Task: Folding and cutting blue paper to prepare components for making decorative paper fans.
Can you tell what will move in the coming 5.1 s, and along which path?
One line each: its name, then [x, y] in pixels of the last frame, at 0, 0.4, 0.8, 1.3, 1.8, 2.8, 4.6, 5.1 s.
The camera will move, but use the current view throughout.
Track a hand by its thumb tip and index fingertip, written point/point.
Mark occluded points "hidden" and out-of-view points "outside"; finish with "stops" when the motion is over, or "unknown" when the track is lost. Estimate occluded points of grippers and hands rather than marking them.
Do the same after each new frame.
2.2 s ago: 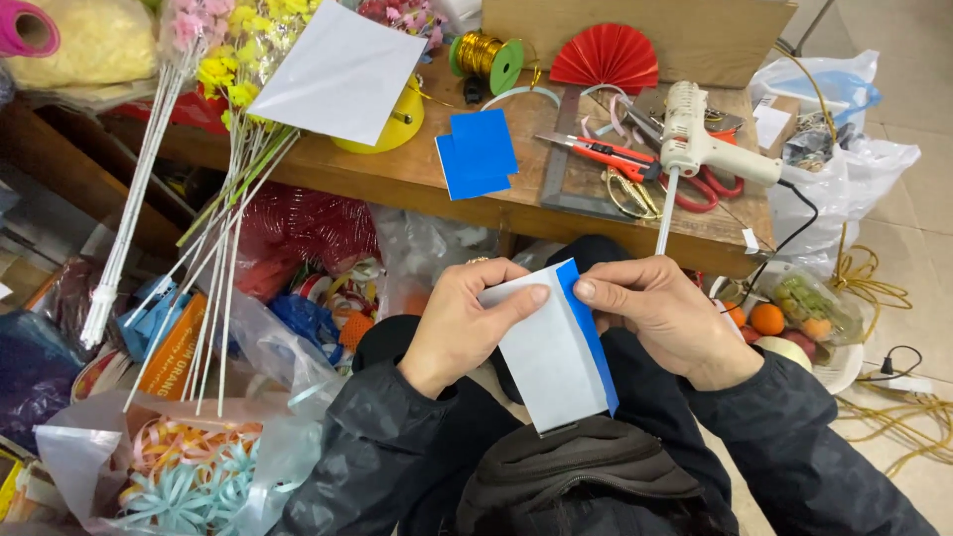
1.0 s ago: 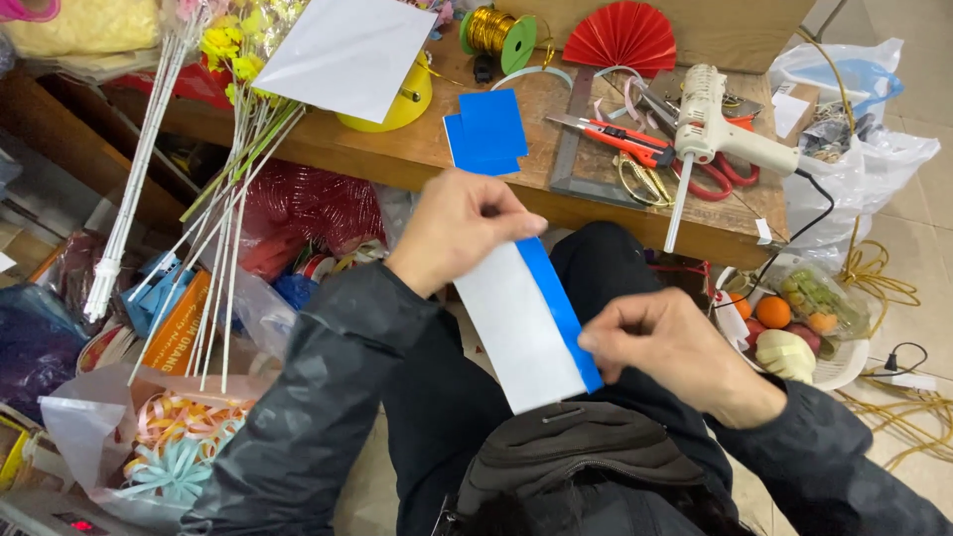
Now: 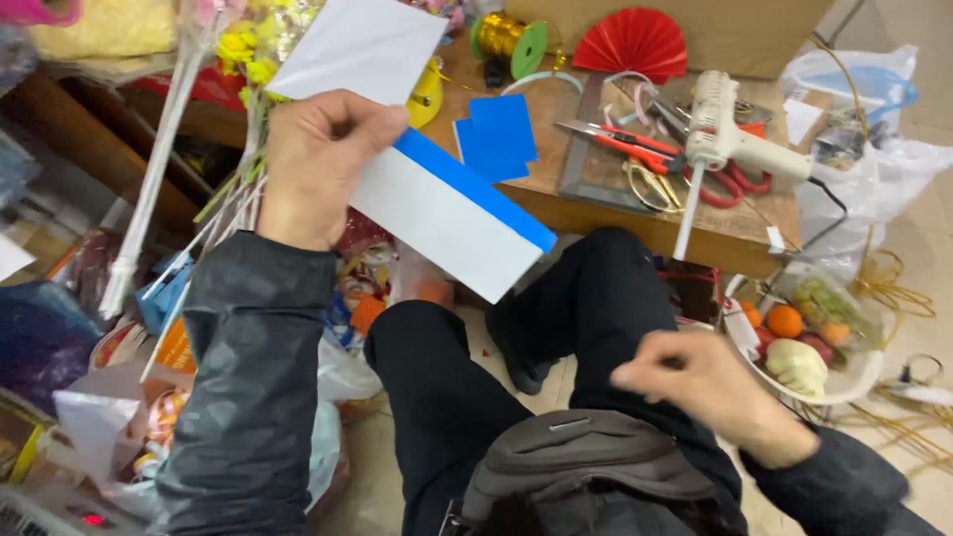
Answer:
folded blue paper with white back: [447, 208] [549, 273] [561, 320] [559, 345] [585, 365] [635, 332] hidden hidden
stack of blue paper pieces: [496, 140] [496, 140] [496, 140] [496, 140] [496, 140] [496, 140] [493, 108] [362, 87]
yellow craft paper packet with white back: [357, 52] [357, 52] [357, 52] [357, 52] [357, 52] [357, 52] [357, 52] [375, 42]
left hand: [424, 128]/[421, 134] [500, 195]/[496, 209] [544, 265]/[517, 228] [577, 315]/[575, 313] [575, 338]/[581, 332] [613, 327]/[615, 304] unknown
right hand: [642, 355]/[659, 373] [631, 265]/[617, 277] [622, 297]/[619, 301] [636, 280]/[618, 297] [637, 319]/[631, 325] [673, 336]/[666, 329] [523, 136]/[528, 139] [376, 127]/[364, 92]

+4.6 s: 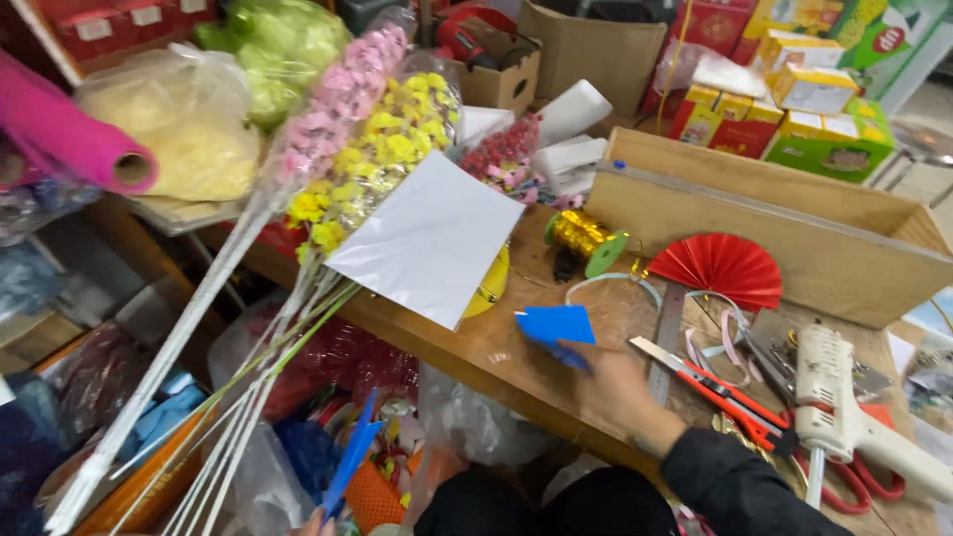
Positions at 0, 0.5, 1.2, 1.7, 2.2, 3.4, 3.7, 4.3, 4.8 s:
folded blue paper with white back: hidden hidden [384, 501] [424, 498] [561, 357] [561, 349] [558, 347] stops
stack of blue paper pieces: [555, 331] [411, 278] [811, 274] [747, 267] [665, 309] stops
yellow craft paper packet with white back: [427, 238] [436, 225] [644, 264] [612, 344] stops
right hand: [583, 361]/[586, 359] [416, 316]/[412, 277] [754, 309]/[748, 304] [711, 340]/[701, 288] [652, 353]/[664, 307] [585, 354]/[585, 357] [590, 351]/[587, 350] [587, 347]/[588, 342] [585, 348]/[588, 341]

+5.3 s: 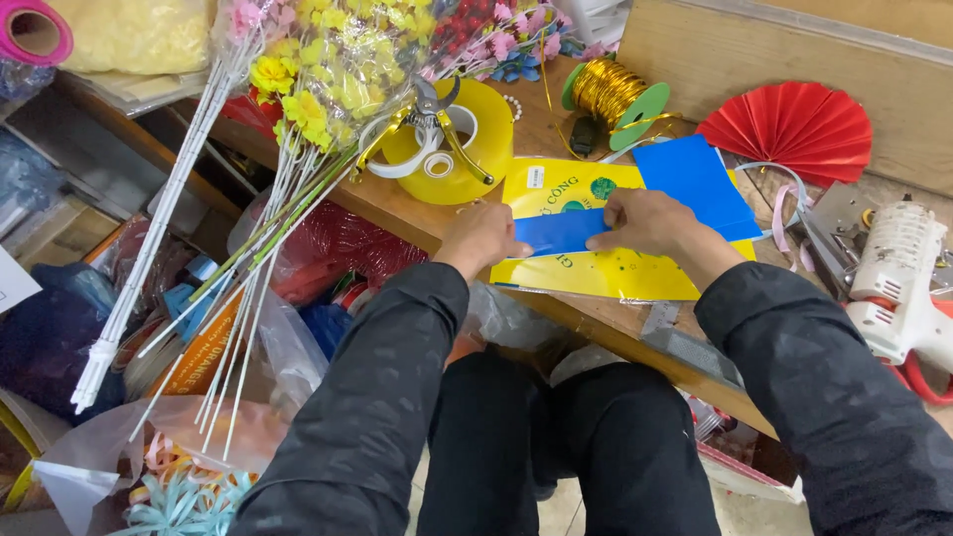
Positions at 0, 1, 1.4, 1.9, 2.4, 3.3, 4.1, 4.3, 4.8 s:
left hand: [530, 252]/[509, 242] [508, 249]/[510, 243] [510, 249]/[548, 229] [530, 265]/[562, 248] [534, 267]/[562, 244] [512, 281]/[552, 254] [464, 317]/[501, 273] [462, 317]/[498, 275] [538, 264]/[552, 224]
right hand: [589, 249]/[607, 226] [589, 245]/[605, 222] [589, 245]/[606, 224] [590, 245]/[606, 223] [550, 279]/[564, 245] [606, 255]/[607, 243] [609, 254]/[609, 244] [614, 251]/[616, 250] [614, 252]/[613, 220]

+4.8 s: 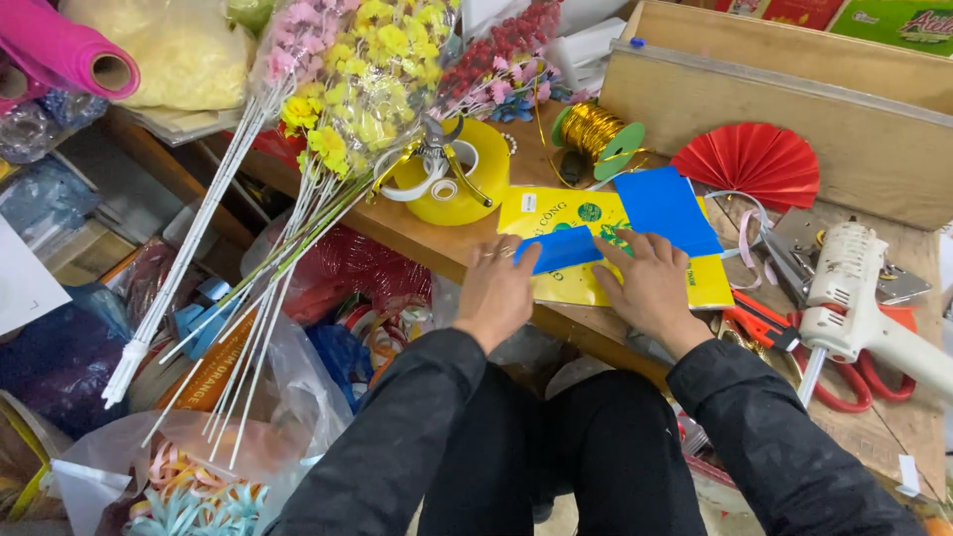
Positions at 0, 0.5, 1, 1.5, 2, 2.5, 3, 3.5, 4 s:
folded blue paper with white back: [557, 250] [562, 225] [569, 242] [558, 272] stops
left hand: [532, 278]/[545, 243] [567, 252]/[554, 239] [533, 250]/[539, 248] [539, 274]/[541, 273] [532, 263]/[530, 260] [529, 267]/[528, 263] [529, 270]/[530, 266] [526, 272]/[528, 267] [522, 271]/[521, 268]
right hand: [599, 267]/[597, 240] [557, 263]/[570, 257] [591, 256]/[584, 251] [579, 272]/[578, 273] [580, 266]/[580, 257] [582, 269]/[585, 258] [578, 272]/[582, 264] [580, 273]/[587, 264] [578, 271]/[591, 263]

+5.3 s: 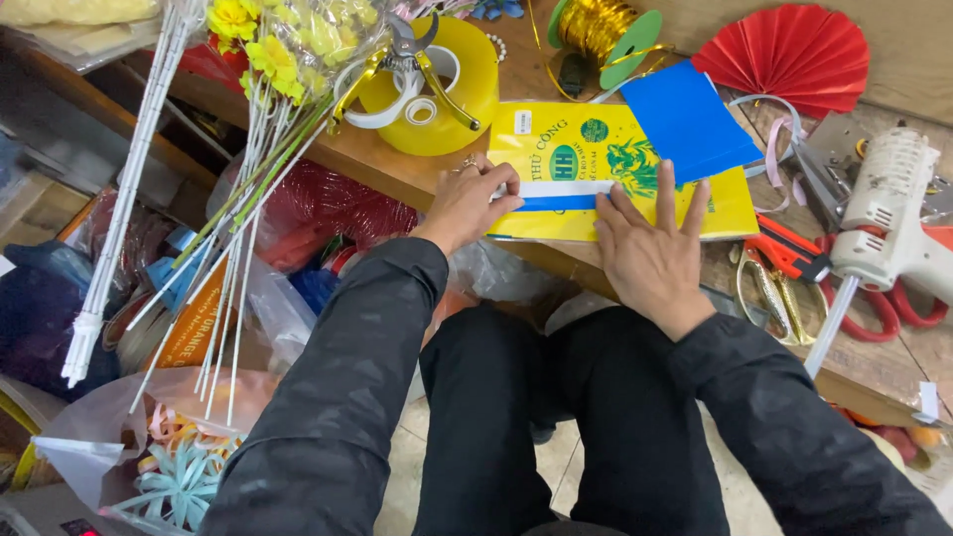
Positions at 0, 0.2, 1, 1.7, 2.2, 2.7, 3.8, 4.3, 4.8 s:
folded blue paper with white back: [555, 195] [552, 192] [556, 198] [553, 187] [565, 194] [554, 208] [552, 218] [544, 235] [546, 205]
left hand: [521, 201]/[514, 198] [517, 200]/[510, 196] [490, 225]/[531, 207] [463, 231]/[500, 207] [542, 203]/[547, 190] [536, 198]/[540, 190] [508, 224]/[527, 217] [535, 214]/[537, 218] [556, 182]/[535, 185]
right hand: [597, 221]/[598, 195] [609, 224]/[608, 196] [611, 227]/[609, 199] [609, 226]/[611, 207] [589, 217]/[581, 185] [588, 191]/[579, 185] [602, 226]/[575, 215] [594, 218]/[578, 218] [552, 243]/[584, 188]

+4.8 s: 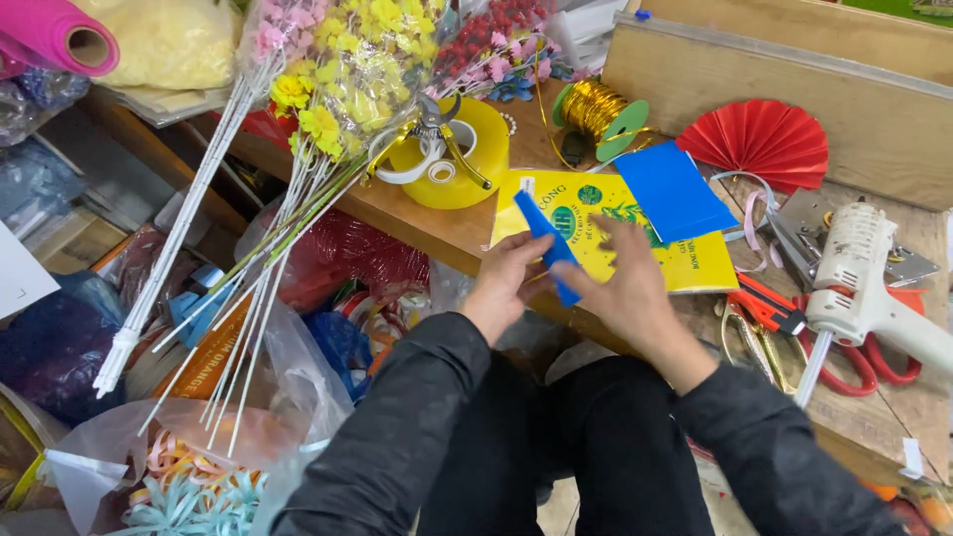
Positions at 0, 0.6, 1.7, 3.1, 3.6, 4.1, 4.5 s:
left hand: [555, 228]/[538, 231] [537, 258]/[536, 256] [538, 247]/[535, 246] [542, 249]/[532, 239] stops
right hand: [551, 279]/[580, 235] [580, 256]/[579, 253] [583, 242]/[583, 241] [577, 250]/[577, 235] [574, 260]/[545, 256] [643, 279]/[590, 264] [603, 266]/[585, 238]

